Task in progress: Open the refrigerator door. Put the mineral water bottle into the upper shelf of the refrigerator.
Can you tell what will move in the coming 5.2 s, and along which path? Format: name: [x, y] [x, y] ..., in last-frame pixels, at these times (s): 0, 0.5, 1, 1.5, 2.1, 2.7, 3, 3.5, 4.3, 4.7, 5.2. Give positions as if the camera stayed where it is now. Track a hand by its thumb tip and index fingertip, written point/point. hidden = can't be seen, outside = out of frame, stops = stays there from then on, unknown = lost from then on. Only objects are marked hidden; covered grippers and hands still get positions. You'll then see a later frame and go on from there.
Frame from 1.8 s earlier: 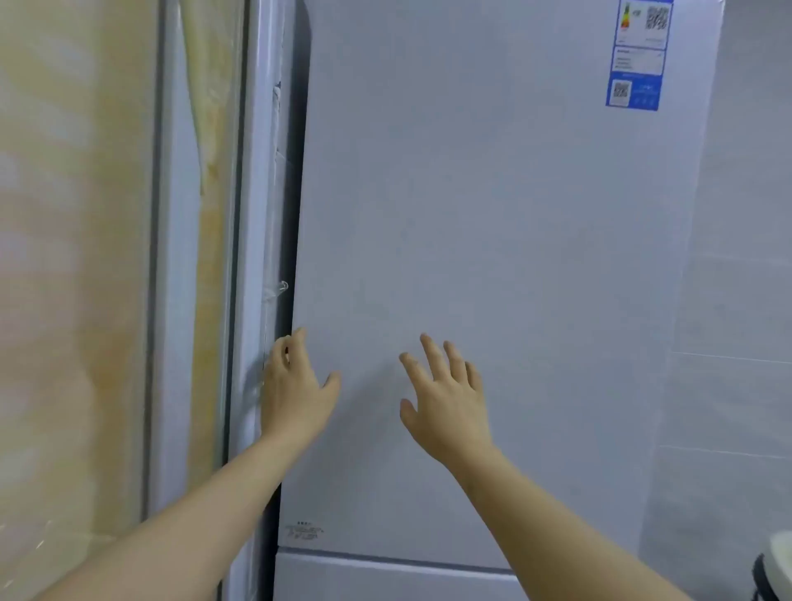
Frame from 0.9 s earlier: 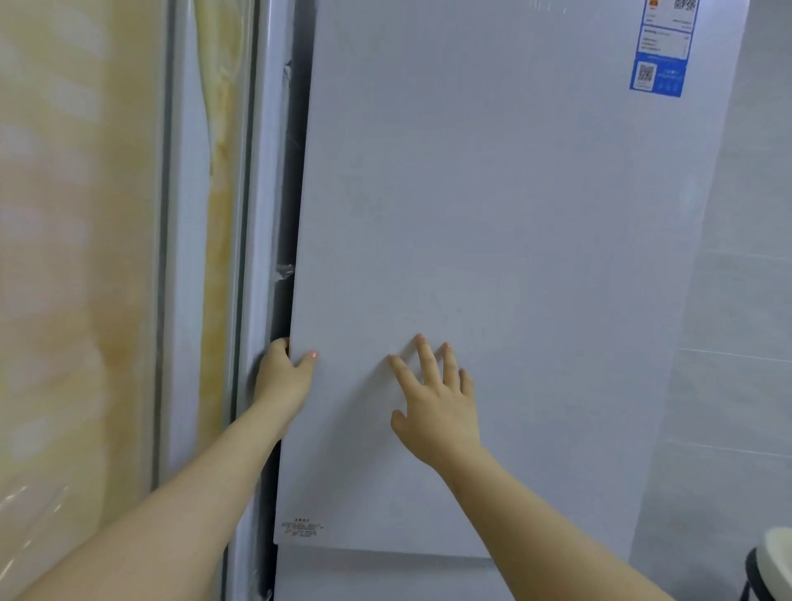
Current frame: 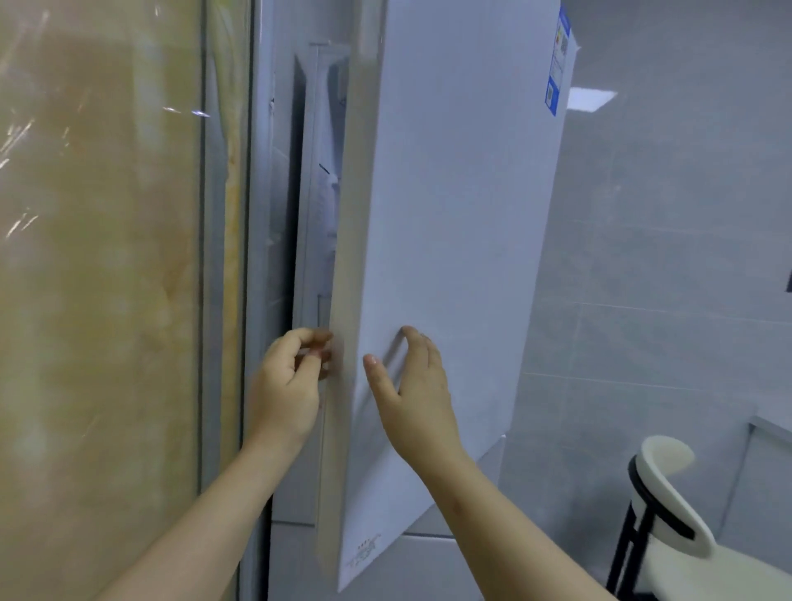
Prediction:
white refrigerator door: [439, 260] [536, 287] [683, 269] [768, 274] [779, 270] [783, 279] [751, 289] [751, 289] hidden hidden hidden
left hand: [312, 345]/[333, 332] [462, 393]/[487, 394] [611, 407]/[620, 378] [705, 381]/[717, 361] [763, 391]/[787, 348] outside outside outside unknown
right hand: [366, 354]/[402, 319] [537, 406]/[562, 378] outside/[786, 440] [791, 420]/[766, 361] outside outside outside unknown

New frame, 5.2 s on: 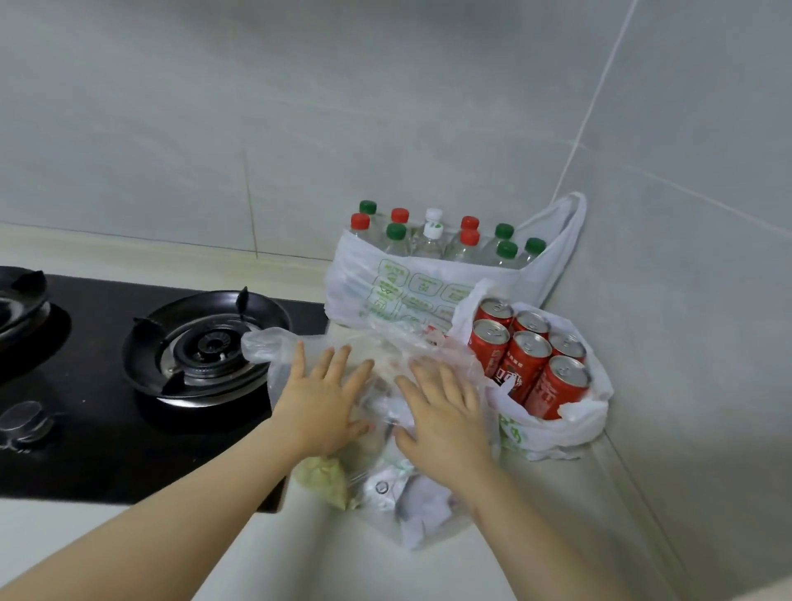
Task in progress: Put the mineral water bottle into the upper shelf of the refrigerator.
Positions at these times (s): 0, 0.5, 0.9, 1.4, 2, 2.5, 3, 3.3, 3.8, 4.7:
red-capped water bottle: [464, 253] [464, 253] [464, 253] [464, 253] [464, 253] [464, 253] [464, 253] [464, 253] [464, 253] [461, 272]
white plastic bag with green print: [433, 291] [433, 291] [433, 291] [433, 291] [414, 290] [419, 282] [417, 286] [415, 289] [422, 293] [422, 293]
left hand: [378, 413]/[369, 350] [399, 368]/[403, 332] [403, 313]/[409, 284] [416, 279]/[425, 249] [473, 284]/[479, 274] [488, 256]/[494, 252] [496, 267]/[488, 250] [492, 270]/[488, 245] [483, 258]/[492, 231] [477, 265]/[473, 256]
right hand: [393, 416]/[396, 363] [411, 380]/[407, 338] [420, 317]/[418, 285] [441, 268]/[444, 248] [509, 301]/[520, 277] [520, 268]/[551, 249] [523, 296]/[523, 304] [516, 300]/[532, 279] [537, 256]/[544, 247] [493, 268]/[501, 262]

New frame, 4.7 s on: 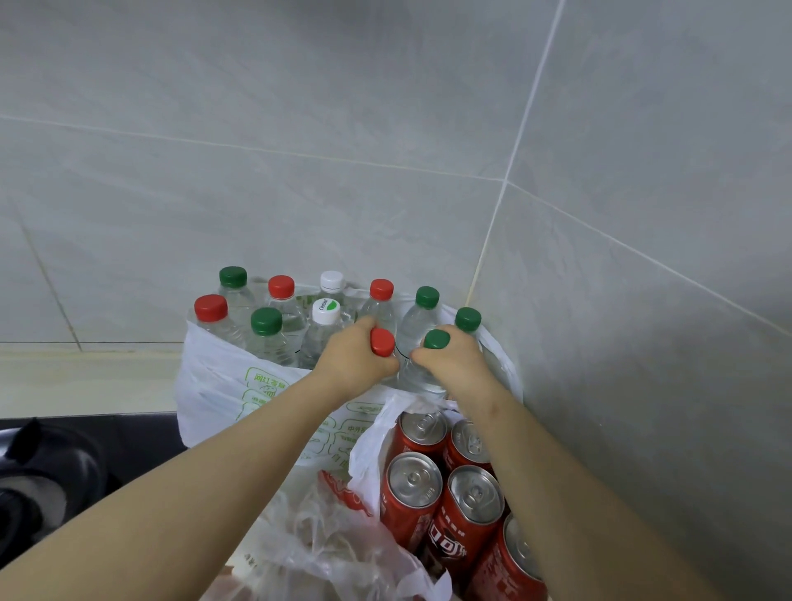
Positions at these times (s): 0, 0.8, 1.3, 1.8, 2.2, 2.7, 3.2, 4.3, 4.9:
red-capped water bottle: [377, 353] [372, 370] [353, 348] [63, 463] hidden hidden hidden hidden hidden
green-capped water bottle: [427, 363] [427, 378] [440, 359] [249, 504] hidden hidden hidden hidden hidden
left hand: [393, 357]/[385, 346] [395, 366]/[387, 368] [385, 313]/[377, 293] [132, 399]/[100, 341] unknown
right hand: [416, 356]/[425, 351] [413, 363]/[422, 362] [429, 317]/[435, 303] [272, 359]/[280, 334] unknown

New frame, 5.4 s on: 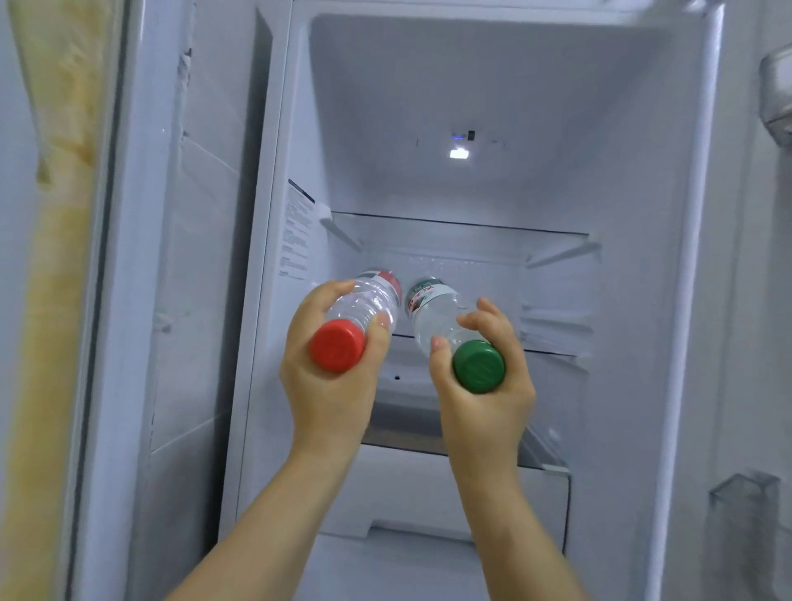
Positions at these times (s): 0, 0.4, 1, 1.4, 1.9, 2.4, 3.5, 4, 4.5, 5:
red-capped water bottle: [365, 310] [375, 223] [365, 170] [370, 180] [375, 188] [377, 205] [371, 224] stops
green-capped water bottle: [443, 322] [443, 241] [417, 189] [414, 187] [415, 197] [407, 210] [405, 223] stops
left hand: [385, 315]/[359, 284] [395, 240]/[369, 207] [387, 171]/[370, 149] [389, 161]/[367, 151] [397, 186]/[379, 170] [375, 201]/[374, 190] [371, 221]/[373, 225] [373, 196]/[368, 185] [384, 243]/[381, 240] [399, 418]/[397, 405]
right hand: [440, 342]/[458, 321] [433, 258]/[446, 242] [403, 188]/[416, 173] [409, 168]/[414, 155] [406, 190]/[414, 171] [400, 203]/[409, 201] [393, 210]/[399, 213] [402, 199]/[408, 213] [405, 248]/[407, 236] [429, 437]/[433, 413]

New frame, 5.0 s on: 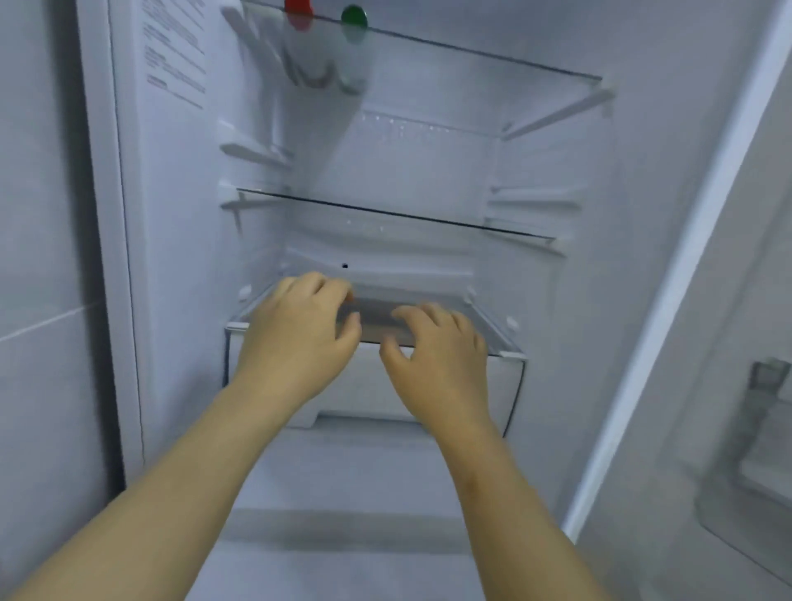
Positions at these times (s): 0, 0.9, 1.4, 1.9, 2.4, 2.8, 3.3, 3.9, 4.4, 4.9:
left hand: [350, 308]/[346, 293] outside unknown
right hand: [386, 330]/[391, 303] outside unknown

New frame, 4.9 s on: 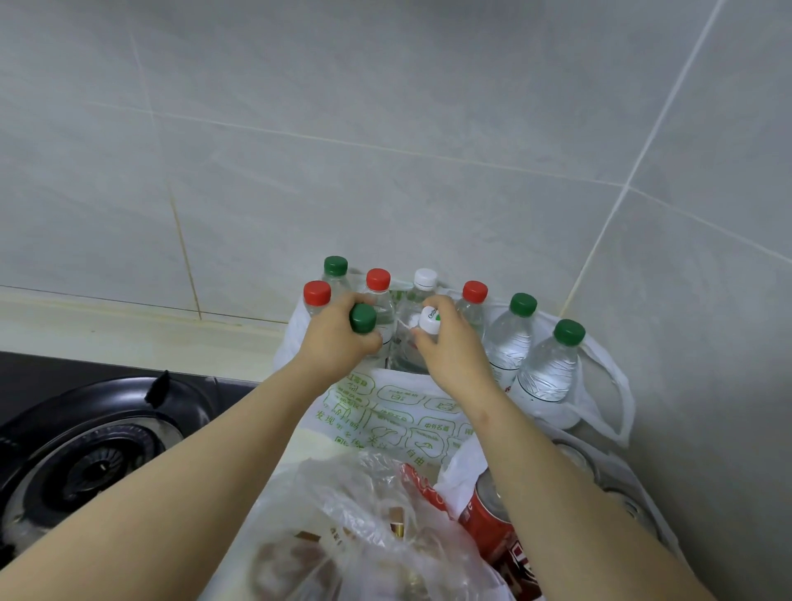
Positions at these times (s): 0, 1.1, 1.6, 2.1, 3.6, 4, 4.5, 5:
green-capped water bottle: [365, 342] [353, 374] [350, 363] [195, 359] hidden hidden hidden hidden
white-capped water bottle: [416, 344] [420, 380] [427, 372] [370, 360] hidden hidden hidden hidden
left hand: [380, 333]/[375, 300] [384, 363]/[371, 355] [371, 342]/[362, 318] [220, 332]/[181, 301] unknown
right hand: [413, 325]/[416, 306] [400, 360]/[407, 353] [414, 347]/[422, 338] [354, 338]/[375, 313] unknown

